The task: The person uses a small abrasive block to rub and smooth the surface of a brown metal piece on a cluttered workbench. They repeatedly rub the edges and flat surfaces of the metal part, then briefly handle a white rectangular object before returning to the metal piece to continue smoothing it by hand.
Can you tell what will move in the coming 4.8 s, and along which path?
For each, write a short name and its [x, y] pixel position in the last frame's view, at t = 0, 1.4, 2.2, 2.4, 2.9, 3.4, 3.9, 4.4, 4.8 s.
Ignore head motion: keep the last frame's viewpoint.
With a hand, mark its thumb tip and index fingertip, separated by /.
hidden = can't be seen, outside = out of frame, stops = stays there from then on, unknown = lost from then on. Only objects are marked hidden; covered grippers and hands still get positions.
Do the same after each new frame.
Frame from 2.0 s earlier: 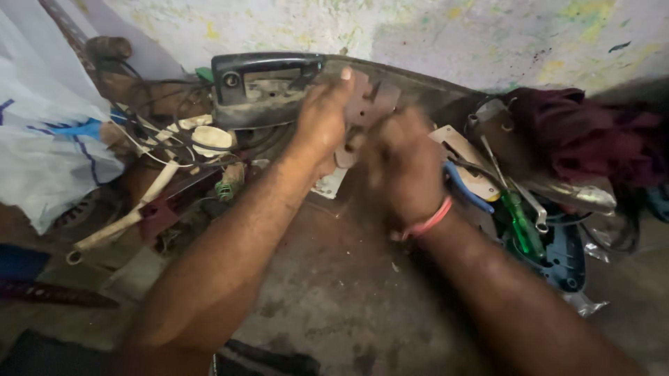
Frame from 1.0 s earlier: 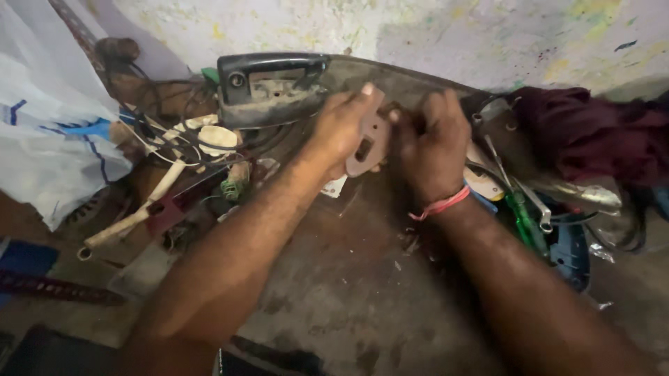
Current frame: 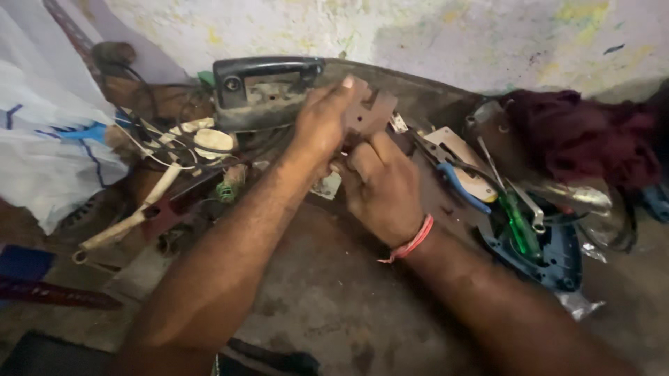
rusty brown slotted metal plate: [364, 117] [359, 127] [363, 117] [372, 141] [368, 82] [384, 146] [397, 132] [380, 117] [372, 118]
small folded piece of sandpaper: [343, 163] hidden hidden [395, 122] [376, 166] [442, 168] [430, 134] [402, 113] [392, 127]
left hand: [347, 74]/[367, 85] [357, 79]/[373, 93] [359, 80]/[372, 86] [373, 101]/[384, 114] [333, 73]/[355, 60] [344, 67]/[401, 129] [370, 92]/[423, 100] [363, 89]/[393, 87] [358, 92]/[382, 92]
right hand: [352, 158]/[363, 153] [367, 145]/[366, 141] [360, 143]/[367, 130] [403, 104]/[420, 109] [375, 129]/[383, 136] [423, 147]/[434, 150] [436, 100]/[444, 108] [412, 93]/[435, 97] [394, 110]/[405, 109]

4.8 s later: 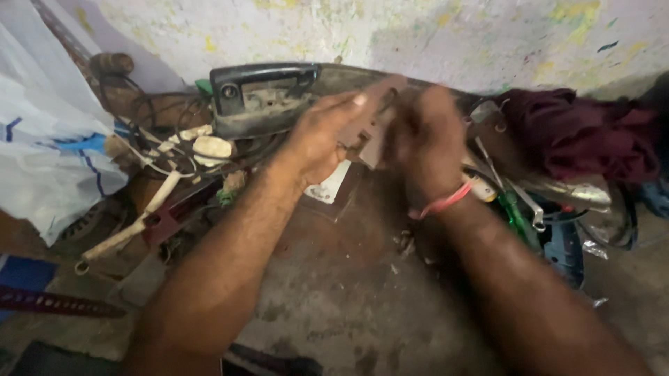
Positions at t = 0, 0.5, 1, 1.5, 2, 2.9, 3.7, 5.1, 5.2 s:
rusty brown slotted metal plate: [373, 122] [379, 133] [363, 110] [357, 114] [362, 124] [377, 137] [372, 135] [382, 112] [386, 107]
small folded piece of sandpaper: [393, 131] [404, 122] [359, 145] [351, 148] hidden hidden hidden [363, 154] [365, 150]
left hand: [360, 96]/[383, 97] [368, 103]/[387, 105] [352, 92]/[375, 89] [342, 93]/[363, 95] [346, 98]/[361, 98] [364, 112]/[379, 112] [359, 106]/[367, 104] [361, 93]/[401, 99] [358, 90]/[399, 98]
right hand: [395, 114]/[406, 113] [398, 101]/[417, 103] [380, 130]/[384, 125] [366, 141]/[375, 135] [382, 123]/[386, 125] [397, 113]/[411, 115] [393, 119]/[408, 123] [380, 129]/[391, 130] [384, 129]/[394, 128]

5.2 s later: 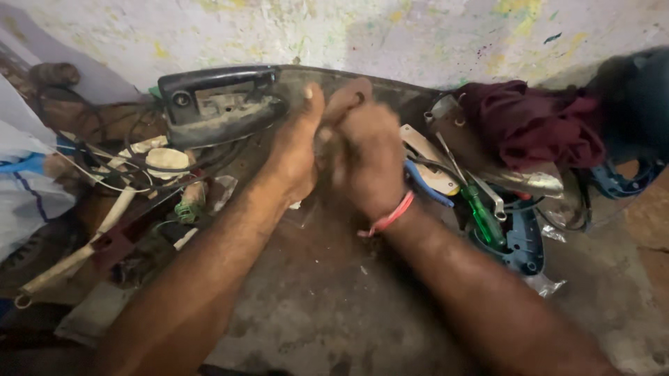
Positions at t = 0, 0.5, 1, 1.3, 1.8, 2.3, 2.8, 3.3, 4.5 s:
rusty brown slotted metal plate: [341, 110] [348, 141] [355, 148] [335, 138] [353, 152] [348, 134] [346, 104] [340, 126] [356, 101]
small folded piece of sandpaper: [322, 155] [356, 120] [366, 117] [344, 130] [361, 121] [342, 160] [323, 200] hidden [346, 184]
left hand: [308, 93]/[355, 99] [329, 96]/[363, 110] [346, 98]/[365, 125] [321, 100]/[357, 118] [345, 104]/[364, 126] [337, 102]/[360, 121] [325, 104]/[350, 106] [330, 105]/[349, 119] [335, 112]/[357, 111]
right hand: [340, 132]/[349, 131] [355, 104]/[370, 111] [365, 90]/[381, 98] [354, 118]/[365, 121] [361, 96]/[376, 104] [355, 119]/[364, 119] [345, 140]/[351, 125] [351, 119]/[358, 115] [355, 125]/[361, 120]

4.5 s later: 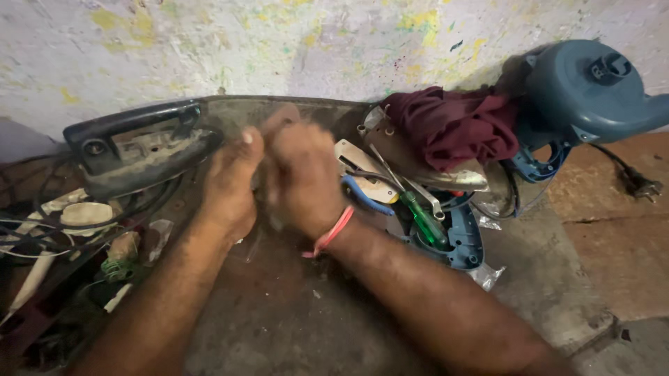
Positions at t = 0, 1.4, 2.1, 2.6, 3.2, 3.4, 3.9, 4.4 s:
rusty brown slotted metal plate: [276, 125] [310, 121] [315, 102] [313, 102] [331, 122] [317, 108] [315, 100] [329, 122]
small folded piece of sandpaper: [271, 211] [318, 117] [312, 160] [308, 190] [343, 109] hidden hidden hidden
left hand: [253, 139]/[281, 135] [297, 103]/[322, 100] [311, 115]/[321, 91] [302, 114]/[320, 95] [336, 140]/[346, 120] [314, 112]/[319, 126] [314, 119]/[329, 110] [341, 132]/[339, 100]
right hand: [272, 151]/[276, 146] [321, 93]/[340, 102] [319, 122]/[331, 122] [318, 120]/[328, 118] [344, 93]/[361, 109] [315, 128]/[329, 125] [316, 116]/[334, 121] [337, 96]/[352, 109]

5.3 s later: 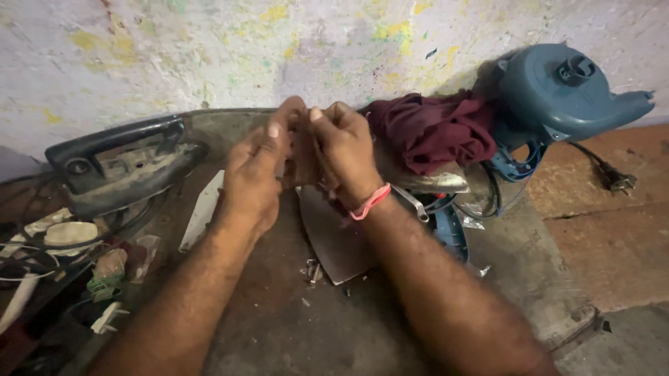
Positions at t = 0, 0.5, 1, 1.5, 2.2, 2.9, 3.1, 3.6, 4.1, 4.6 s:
rusty brown slotted metal plate: [298, 146] [291, 130] [280, 126] [294, 145] [280, 123] [294, 130] [272, 119] [284, 135] [303, 140] [293, 136]
small folded piece of sandpaper: [322, 162] [339, 132] [271, 153] [307, 121] [270, 175] [298, 127] [266, 163] [290, 153] [312, 145] [302, 149]
left hand: [272, 124]/[290, 118] [302, 138]/[285, 115] [243, 119]/[290, 107] [270, 134]/[307, 110] [250, 126]/[281, 96] [266, 130]/[295, 103] [246, 121]/[274, 89] [257, 129]/[284, 96] [273, 136]/[297, 101] [263, 135]/[286, 100]
right hand: [318, 107]/[321, 127] [330, 98]/[323, 112] [276, 130]/[298, 130] [309, 101]/[324, 107] [285, 143]/[295, 144] [306, 111]/[319, 124] [282, 130]/[288, 133] [302, 115]/[313, 127] [307, 98]/[320, 113] [302, 109]/[316, 121]

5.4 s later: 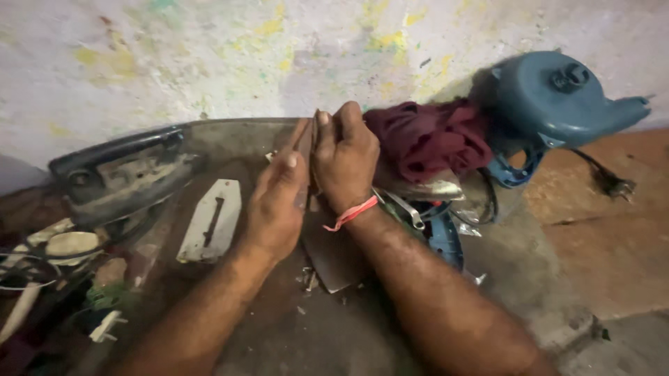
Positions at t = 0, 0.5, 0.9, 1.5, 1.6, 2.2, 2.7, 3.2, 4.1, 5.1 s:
rusty brown slotted metal plate: [307, 155] [291, 145] [314, 150] [327, 141] [339, 137] [316, 117] [297, 112] [308, 118] [276, 112] [296, 118]
small folded piece of sandpaper: [316, 157] [300, 166] [321, 164] [335, 149] [346, 148] [306, 177] [301, 169] [322, 173] [281, 179] [311, 177]
left hand: [282, 154]/[305, 123] [271, 146]/[293, 113] [291, 150]/[312, 118] [310, 125]/[336, 101] [313, 130]/[336, 106] [292, 122]/[318, 92] [282, 121]/[289, 81] [300, 127]/[288, 76] [271, 120]/[256, 78] [302, 131]/[282, 78]
right hand: [314, 110]/[327, 125] [308, 119]/[321, 132] [326, 108]/[339, 123] [347, 101]/[360, 118] [349, 104]/[362, 121] [324, 127]/[334, 139] [317, 122]/[330, 134] [315, 118]/[329, 132] [298, 135]/[309, 140] [305, 127]/[311, 135]

